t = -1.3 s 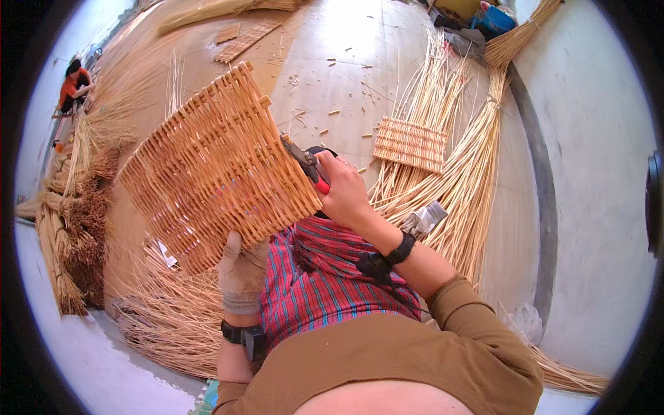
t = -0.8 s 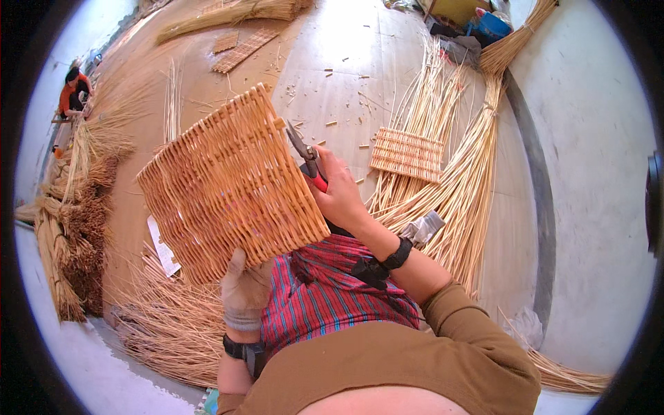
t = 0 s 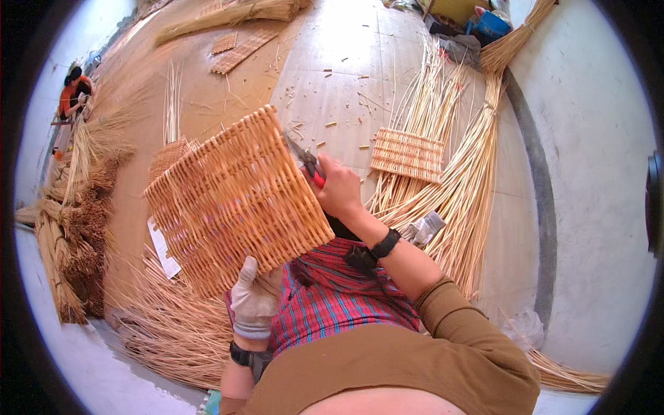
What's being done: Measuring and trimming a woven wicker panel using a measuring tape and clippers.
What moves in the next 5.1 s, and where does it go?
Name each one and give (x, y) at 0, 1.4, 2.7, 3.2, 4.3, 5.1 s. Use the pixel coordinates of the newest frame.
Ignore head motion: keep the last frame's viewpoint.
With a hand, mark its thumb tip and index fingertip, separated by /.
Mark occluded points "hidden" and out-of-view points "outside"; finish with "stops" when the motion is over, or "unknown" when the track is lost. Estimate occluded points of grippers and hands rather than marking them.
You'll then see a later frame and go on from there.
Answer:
large woven wicker panel: (239, 201) (267, 219) (259, 209) (263, 205) (245, 236) (259, 208)
red-handled clippers: (308, 163) (371, 165) (340, 175) (343, 217) (363, 218) (352, 223)
left hand: (248, 261)/(251, 239) (291, 253)/(321, 245) (325, 200)/(316, 181) (325, 200)/(317, 180) (203, 208)/(196, 193) (322, 208)/(317, 174)
right hand: (302, 171)/(319, 167) (354, 172)/(349, 180) (324, 187)/(323, 190) (335, 227)/(351, 214) (352, 223)/(357, 216) (344, 234)/(359, 224)

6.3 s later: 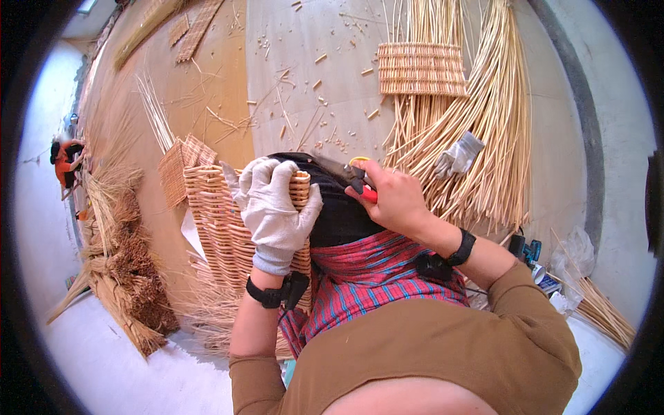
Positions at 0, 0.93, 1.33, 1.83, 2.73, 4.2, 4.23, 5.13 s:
large woven wicker panel: (239, 228) (249, 221) (248, 224) (233, 198) (235, 213) (235, 210) (236, 209) (233, 202)
red-handled clippers: (353, 178) (333, 203) (345, 202) (353, 194) (373, 214) (318, 205) (314, 211) (338, 171)
left hand: (311, 188)/(293, 170) (317, 257)/(293, 220) (319, 257)/(295, 221) (278, 239)/(271, 214) (281, 247)/(270, 242) (280, 242)/(247, 215) (281, 240)/(249, 216) (266, 235)/(246, 208)
right hand: (352, 193)/(368, 178) (327, 223)/(332, 213) (332, 221)/(338, 213) (341, 216)/(345, 207) (355, 244)/(353, 209) (334, 215)/(323, 183) (335, 213)/(319, 187) (332, 207)/(333, 201)

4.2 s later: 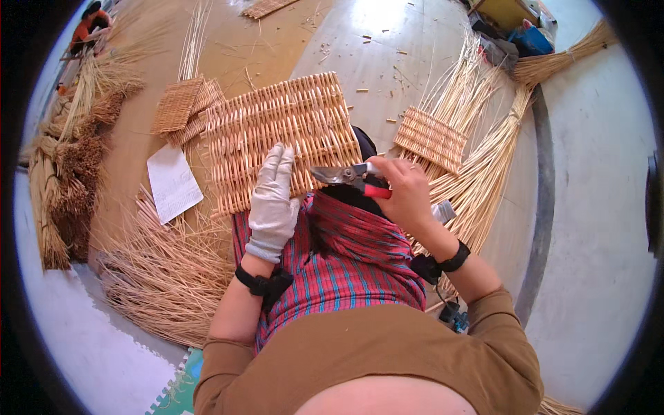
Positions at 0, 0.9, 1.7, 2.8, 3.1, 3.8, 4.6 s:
large woven wicker panel: (280, 140) (282, 133) (249, 98) (235, 98) (245, 101) (248, 101) (265, 111)
red-handled clippers: (355, 177) (379, 161) (378, 157) (368, 171) (366, 174) (360, 157) (372, 146)
left hand: (298, 193)/(294, 151) (287, 181)/(295, 144) (233, 144)/(231, 128) (238, 167)/(246, 138) (246, 167)/(251, 138) (250, 173)/(257, 140) (271, 180)/(275, 149)
right hand: (368, 188)/(375, 159) (360, 185)/(360, 183) (362, 172)/(355, 171) (354, 195)/(368, 155) (351, 195)/(362, 155) (345, 176)/(356, 146) (359, 159)/(368, 145)

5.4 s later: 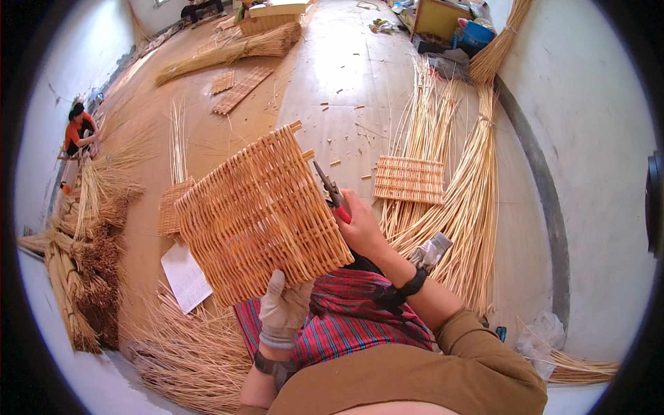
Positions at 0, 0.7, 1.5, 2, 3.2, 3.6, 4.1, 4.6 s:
large woven wicker panel: (262, 215) (271, 215) (280, 220) (274, 245) (287, 255) (275, 238) (264, 259) (264, 256)
red-handled clippers: (335, 195) (342, 182) (339, 176) (369, 186) (361, 226) (380, 222) (348, 243) (345, 246)
left hand: (275, 274)/(280, 250) (285, 275)/(288, 252) (295, 276)/(301, 258) (288, 291)/(291, 276) (321, 321)/(331, 342) (345, 280)/(355, 248) (326, 237)/(317, 214) (326, 237)/(316, 215)
right hand: (325, 213)/(339, 192) (329, 200)/(341, 197) (327, 196)/(336, 182) (359, 196)/(374, 201) (355, 246)/(362, 243) (369, 236)/(374, 246) (342, 256)/(356, 241) (339, 261)/(350, 242)

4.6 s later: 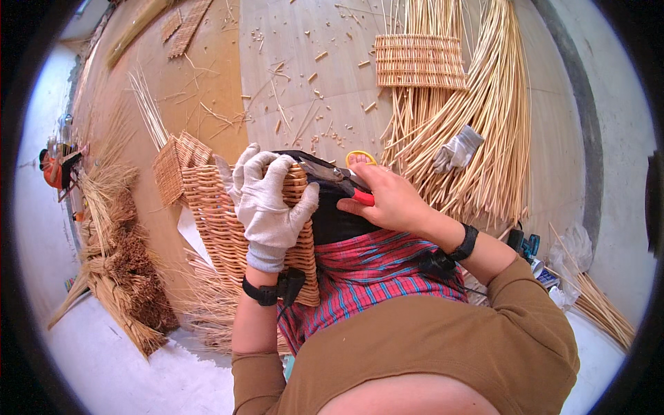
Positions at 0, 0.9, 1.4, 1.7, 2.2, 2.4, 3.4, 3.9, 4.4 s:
large woven wicker panel: (249, 226) (299, 234) (216, 216) (256, 229) (253, 241) (252, 240) (250, 238) (256, 230) (216, 227)
red-handled clippers: (345, 182) (391, 140) (381, 143) (372, 163) (350, 187) (348, 185) (342, 187) (419, 134) (476, 149)
left hand: (313, 186)/(290, 161) (242, 193)/(209, 167) (241, 295)/(231, 258) (330, 219)/(304, 167) (317, 190)/(296, 167) (317, 191)/(297, 168) (310, 185)/(294, 168) (345, 232)/(303, 170) (208, 306)/(199, 277)
right hand: (341, 207)/(352, 172) (378, 169)/(393, 164) (369, 172)/(388, 168) (364, 194)/(370, 180) (350, 212)/(367, 180) (346, 209)/(362, 176) (346, 203)/(361, 173) (417, 149)/(434, 127) (393, 197)/(393, 194)

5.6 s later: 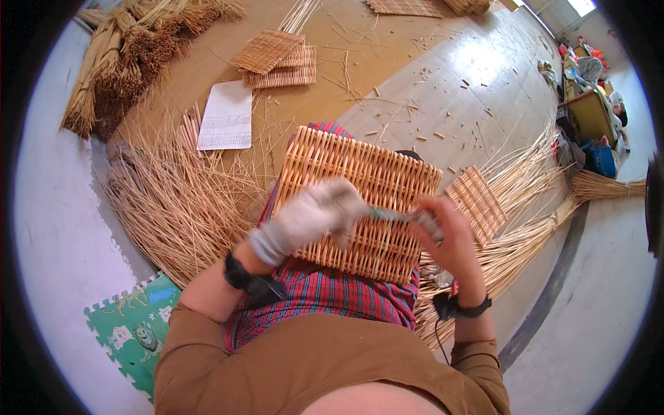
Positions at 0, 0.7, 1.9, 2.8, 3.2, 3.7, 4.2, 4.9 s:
large woven wicker panel: (355, 204) (355, 204) (355, 204) (355, 204) (355, 204) (338, 158) (300, 61) (300, 61)
blue tape measure: (425, 221) (480, 187) (462, 252) (436, 288) (438, 280) (522, 256) (470, 246) (487, 228)
left hand: (361, 204)/(361, 211) (285, 117)/(280, 123) (251, 193)/(260, 196) (249, 228)/(244, 231) (243, 209)/(248, 207) (248, 171)/(259, 163) (278, 122)/(285, 118) (298, 142)/(301, 145)
right hand: (406, 231)/(420, 209) (450, 176)/(457, 179) (432, 257)/(441, 256) (414, 284)/(421, 283) (413, 274)/(414, 274) (450, 237)/(440, 239) (444, 232)/(437, 232) (478, 228)/(473, 226)

